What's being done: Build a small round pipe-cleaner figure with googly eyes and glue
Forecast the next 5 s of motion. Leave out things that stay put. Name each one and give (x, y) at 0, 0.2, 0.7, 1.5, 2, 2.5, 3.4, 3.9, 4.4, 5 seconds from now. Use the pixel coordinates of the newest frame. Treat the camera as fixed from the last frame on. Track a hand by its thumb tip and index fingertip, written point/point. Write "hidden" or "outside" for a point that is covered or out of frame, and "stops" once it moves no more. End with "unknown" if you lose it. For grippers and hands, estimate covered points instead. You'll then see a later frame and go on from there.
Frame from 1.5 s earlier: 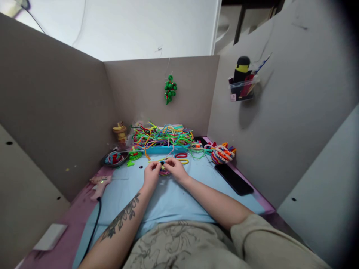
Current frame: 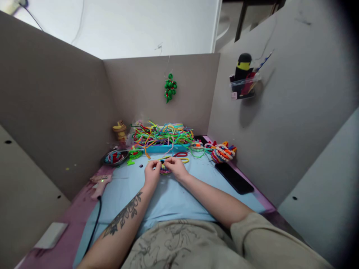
left hand: (160, 163)/(160, 164) (162, 164)/(162, 164) (163, 163)/(163, 163) (165, 164)/(166, 164) (168, 168)/(169, 164) (165, 165)/(165, 164) (164, 167)/(166, 168) (163, 164)/(163, 167) stops

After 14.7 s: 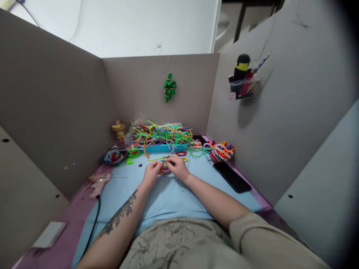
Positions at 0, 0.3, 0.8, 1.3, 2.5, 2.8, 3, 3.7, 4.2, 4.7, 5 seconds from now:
right hand: (167, 162)/(164, 163) (165, 163)/(162, 162) (162, 165)/(158, 162) (165, 163)/(165, 165) (167, 168)/(168, 172) (168, 168)/(168, 172) (167, 167)/(168, 171) (167, 165)/(169, 168) stops

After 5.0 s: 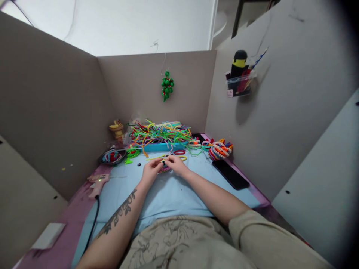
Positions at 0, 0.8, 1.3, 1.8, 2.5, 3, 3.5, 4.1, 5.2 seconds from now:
red and yellow scissors: (178, 155) (178, 155) (178, 155) (178, 155) (178, 155) (176, 156) (188, 152) (162, 178) hidden
black googly eye with blue rim: (164, 163) (164, 162) (163, 160) (163, 161) (160, 161) (157, 161) (149, 159) (147, 157) (151, 159)
blue pipe cleaner: hidden hidden hidden hidden hidden (165, 156) (157, 157) (156, 156) (162, 157)
left hand: (164, 163)/(164, 160) (163, 165)/(164, 160) (163, 164)/(164, 161) (161, 162)/(162, 159) (162, 164)/(163, 165) (157, 161)/(157, 161) (149, 157)/(149, 158) (145, 157)/(146, 157) (150, 158)/(151, 159)
right hand: (165, 162)/(167, 164) (165, 161)/(168, 164) (165, 160)/(167, 164) (165, 160)/(168, 164) (165, 163)/(164, 165) (177, 157)/(177, 153) (182, 153)/(186, 154) (158, 168)/(160, 184) unknown

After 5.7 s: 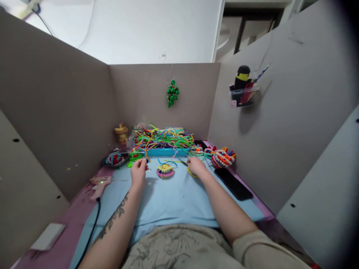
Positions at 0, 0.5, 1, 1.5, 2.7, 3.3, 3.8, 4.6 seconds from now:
black googly eye with blue rim: (147, 161) (154, 163) (160, 166) (163, 167) stops
left hand: (146, 160)/(146, 160) (153, 162)/(154, 164) (161, 165)/(161, 167) (163, 165)/(163, 166) (164, 167)/(164, 169) (164, 167)/(163, 168) (164, 168)/(164, 168) (165, 169)/(164, 171)
right hand: (188, 165)/(186, 165) (173, 160)/(168, 160) (162, 167)/(162, 165) (166, 168)/(165, 169) (166, 168)/(164, 168) (166, 168)/(165, 168) (166, 170)/(167, 172) (166, 169)/(168, 171)

